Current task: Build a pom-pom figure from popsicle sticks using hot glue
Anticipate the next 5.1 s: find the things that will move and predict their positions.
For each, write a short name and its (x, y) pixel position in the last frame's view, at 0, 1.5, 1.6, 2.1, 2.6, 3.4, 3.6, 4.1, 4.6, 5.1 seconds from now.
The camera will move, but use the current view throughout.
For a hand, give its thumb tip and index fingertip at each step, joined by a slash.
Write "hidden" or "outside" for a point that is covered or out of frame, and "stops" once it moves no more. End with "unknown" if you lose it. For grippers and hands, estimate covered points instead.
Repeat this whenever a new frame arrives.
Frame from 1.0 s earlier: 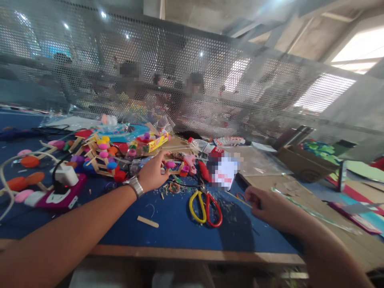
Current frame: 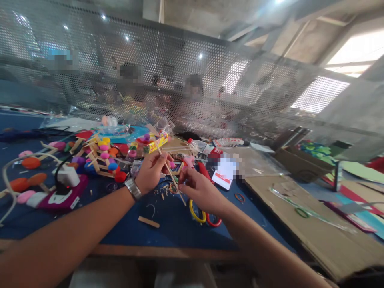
red and yellow scissors: (204, 210) (262, 178) (266, 170) (216, 171) (210, 192) (205, 198) stops
long thin wooden skewer: (172, 177) (157, 171) (157, 170) (161, 181) (167, 182) (177, 177) (179, 177) (180, 176) stops
left hand: (171, 151)/(171, 162) (167, 153)/(161, 168) (170, 154)/(165, 169) (180, 165)/(178, 178) (186, 172)/(185, 182) (191, 178)/(183, 188) (190, 178)/(185, 188) (190, 178)/(186, 187) (190, 180)/(187, 189) (189, 180)/(189, 189)
right hand: (178, 188)/(181, 184) (255, 191)/(259, 169) (251, 183)/(251, 160) (208, 168)/(199, 165) (195, 198)/(189, 187) (188, 198)/(190, 196) (188, 198)/(187, 195) (188, 196)/(191, 194) (198, 202)/(196, 198) (195, 201)/(188, 194)

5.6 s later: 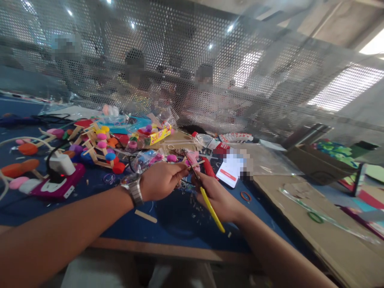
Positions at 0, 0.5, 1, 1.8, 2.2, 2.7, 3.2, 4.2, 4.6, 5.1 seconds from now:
left hand: (187, 171)/(187, 176) (188, 171)/(187, 180) (189, 172)/(188, 180) (192, 175)/(190, 181) (188, 174)/(190, 174) (190, 173)/(188, 177) (190, 173)/(184, 183) (192, 174)/(190, 185) (187, 173)/(188, 174) (188, 173)/(184, 180)
right hand: (197, 195)/(195, 189) (191, 190)/(188, 178) (190, 189)/(185, 185) (199, 200)/(196, 192) (193, 194)/(192, 186) (196, 196)/(193, 188) (198, 198)/(192, 189) (198, 199)/(192, 189) (194, 195)/(196, 188) (190, 192)/(193, 188)

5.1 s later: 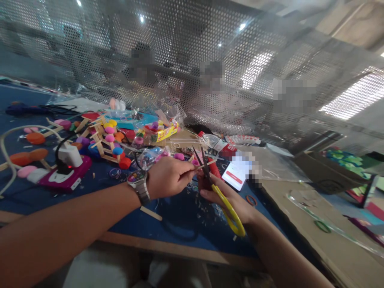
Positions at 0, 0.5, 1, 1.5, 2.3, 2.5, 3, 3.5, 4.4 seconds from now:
left hand: (196, 172)/(191, 179) (196, 171)/(191, 179) (197, 172)/(193, 178) (195, 170)/(191, 176) (197, 173)/(196, 176) (196, 172)/(200, 173) (197, 173)/(205, 174) (197, 171)/(201, 174) (197, 173)/(196, 180)
right hand: (197, 191)/(199, 187) (203, 196)/(201, 188) (205, 196)/(204, 190) (197, 190)/(199, 185) (206, 197)/(204, 190) (205, 194)/(203, 185) (206, 188)/(199, 175) (203, 196)/(200, 184) (211, 198)/(210, 190)

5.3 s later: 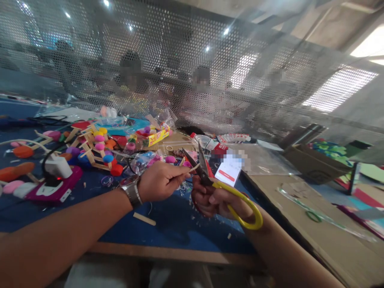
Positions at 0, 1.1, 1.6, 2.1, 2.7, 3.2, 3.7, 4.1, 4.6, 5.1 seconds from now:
red and yellow scissors: (216, 188) (201, 192) (210, 174) (219, 185) (216, 204) stops
long thin wooden skewer: (187, 173) (169, 205) stops
short wooden skewer piece: hidden hidden (178, 159) (174, 161) (175, 164) (176, 167) (178, 170) (179, 171) (178, 171) (182, 168)
pink hot glue gun: (191, 158) (191, 158) (191, 158) (191, 158) (191, 158) (190, 158) (197, 137) (208, 147) (219, 151) (222, 154)
left hand: (188, 174)/(194, 174) (186, 172)/(187, 177) (181, 160)/(178, 162) (177, 163)/(174, 164) (177, 167)/(175, 168) (177, 171)/(175, 170) (177, 172)/(175, 172) (177, 172)/(174, 172) (175, 173)/(173, 174) (178, 179)/(176, 179)
right hand: (210, 202)/(206, 192) (195, 196)/(191, 187) (198, 172)/(203, 172) (214, 194)/(214, 180) (220, 201)/(213, 199) (188, 160)/(192, 167) (194, 143)/(193, 142) (204, 151)/(205, 148) (202, 163)/(209, 164) (210, 162)/(209, 151)

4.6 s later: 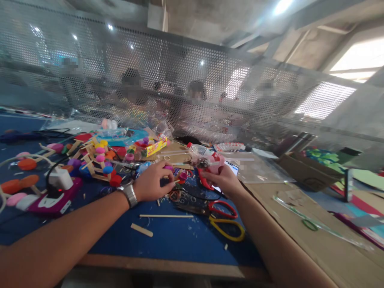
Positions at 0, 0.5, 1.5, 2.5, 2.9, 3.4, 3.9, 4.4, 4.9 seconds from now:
right hand: (198, 173)/(206, 174) (207, 172)/(206, 161) (208, 172)/(207, 163) (206, 162)/(212, 173) (208, 170)/(214, 176) (208, 174)/(209, 176) stops

